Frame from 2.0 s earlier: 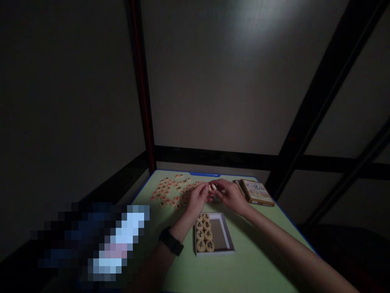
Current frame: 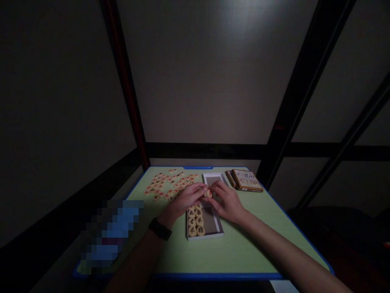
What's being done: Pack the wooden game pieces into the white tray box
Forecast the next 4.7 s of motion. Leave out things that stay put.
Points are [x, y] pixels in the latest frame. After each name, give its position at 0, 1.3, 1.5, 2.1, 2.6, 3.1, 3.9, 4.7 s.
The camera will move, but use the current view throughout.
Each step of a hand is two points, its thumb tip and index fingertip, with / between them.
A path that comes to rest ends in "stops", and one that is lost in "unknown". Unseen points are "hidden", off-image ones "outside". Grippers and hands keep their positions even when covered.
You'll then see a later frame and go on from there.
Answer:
round wooden piece with red character: [208, 194] [204, 205] [204, 206] [206, 206] hidden hidden hidden hidden
left hand: [209, 189]/[209, 190] [192, 194]/[194, 199] [199, 194]/[201, 201] stops
right hand: [206, 199]/[206, 192] [207, 211]/[209, 209] [206, 209]/[208, 208] [206, 206]/[214, 203] [204, 212]/[207, 205] [205, 211]/[205, 206] [209, 209]/[203, 205] [216, 207]/[207, 209]

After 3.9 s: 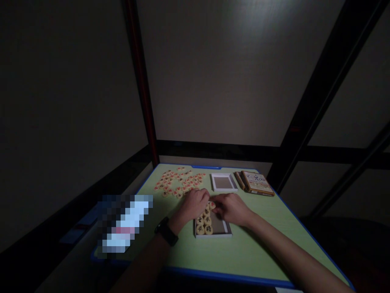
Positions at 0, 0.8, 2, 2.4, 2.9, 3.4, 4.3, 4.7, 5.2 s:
round wooden piece with red character: hidden hidden hidden hidden hidden [210, 172] [220, 190] [218, 206] [216, 209]
round wooden piece with red character: hidden hidden hidden hidden hidden hidden [208, 184] [207, 189] [208, 195]
right hand: [217, 209]/[211, 204] [224, 208]/[214, 208] [215, 194]/[215, 208] [214, 194]/[215, 208] [214, 194]/[215, 207] [221, 188]/[218, 178] [217, 192]/[215, 188] [217, 214]/[215, 209] [219, 213]/[213, 207]

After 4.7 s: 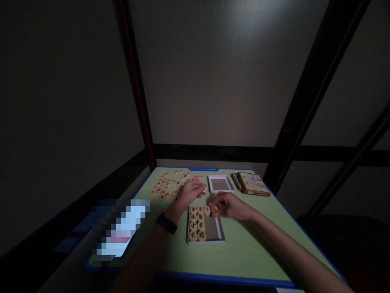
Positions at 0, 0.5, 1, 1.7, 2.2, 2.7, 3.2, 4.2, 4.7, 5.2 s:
round wooden piece with red character: [204, 191] [205, 197] [206, 195] hidden hidden hidden hidden [210, 209] [214, 210] [214, 210]
left hand: [208, 186]/[204, 187] [209, 194]/[206, 195] [210, 195]/[209, 193] [205, 213]/[207, 203] [213, 218]/[210, 207] [214, 213]/[211, 207] [207, 217]/[208, 207] [208, 216]/[208, 207] [198, 188]/[201, 192] [187, 181]/[187, 182]
right hand: [214, 216]/[212, 212] [216, 215]/[210, 209] [216, 212]/[211, 205] [218, 211]/[215, 208] [221, 214]/[215, 212] [218, 199]/[216, 202] [221, 212]/[216, 211] [220, 213]/[215, 211] [218, 203]/[215, 205] [220, 194]/[214, 193]

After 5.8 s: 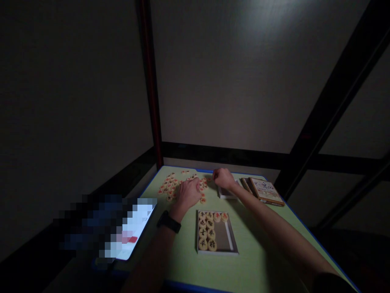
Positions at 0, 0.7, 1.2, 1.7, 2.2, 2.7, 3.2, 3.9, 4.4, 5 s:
round wooden piece with red character: hidden hidden hidden hidden [219, 193] [230, 193] [227, 197] [223, 197] [230, 194] [221, 231]
round wooden piece with red character: hidden hidden hidden hidden hidden [219, 190] [219, 194] [218, 199] [219, 192] [216, 190]
left hand: [193, 191]/[198, 189] [193, 186]/[195, 184] [192, 186]/[196, 187] [196, 189]/[198, 191] [219, 184]/[216, 191] [222, 195]/[220, 189] [223, 193]/[219, 195] [223, 196]/[222, 199] [222, 194]/[221, 193] [220, 190]/[217, 191]
right hand: [217, 180]/[212, 180] [209, 179]/[206, 178] [205, 184]/[203, 184] [204, 180]/[202, 174] [221, 197]/[219, 195] [228, 192]/[225, 190] [224, 197]/[222, 193] [222, 200]/[220, 191] [226, 196]/[225, 192] [226, 237]/[220, 234]

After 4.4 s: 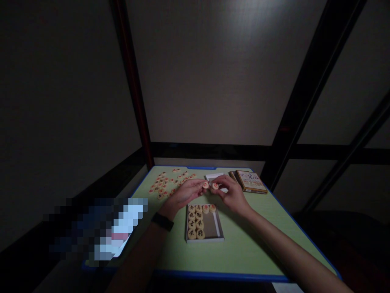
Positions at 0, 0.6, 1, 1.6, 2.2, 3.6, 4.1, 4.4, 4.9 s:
round wooden piece with red character: [215, 186] [209, 221] [208, 220] [206, 217] [206, 217] hidden hidden hidden hidden
round wooden piece with red character: [205, 185] [204, 184] [204, 185] [204, 186] [208, 188] [206, 216] stops
left hand: [208, 186]/[208, 186] [206, 183]/[205, 184] [207, 184]/[206, 185] [207, 184]/[206, 186] [209, 189]/[208, 191] [199, 175]/[203, 184] [200, 177]/[198, 188] [198, 188]/[194, 193] [190, 181]/[188, 188]
right hand: [213, 188]/[211, 185] [214, 226]/[209, 224] [212, 224]/[206, 220] [211, 219]/[207, 218] [209, 196]/[210, 185] [210, 219]/[206, 213] [212, 196]/[210, 192] [221, 196]/[213, 189] [225, 196]/[211, 180]

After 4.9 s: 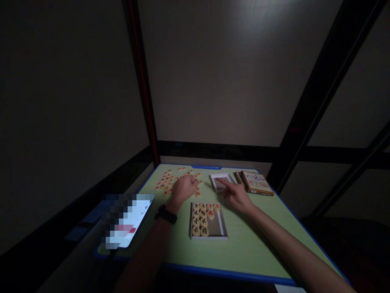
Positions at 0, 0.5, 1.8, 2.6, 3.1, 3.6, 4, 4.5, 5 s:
left hand: [195, 180]/[193, 187] [174, 183]/[175, 184] [165, 192]/[167, 184] unknown
right hand: [229, 196]/[216, 180] [237, 198]/[225, 191] [233, 200]/[225, 201] stops

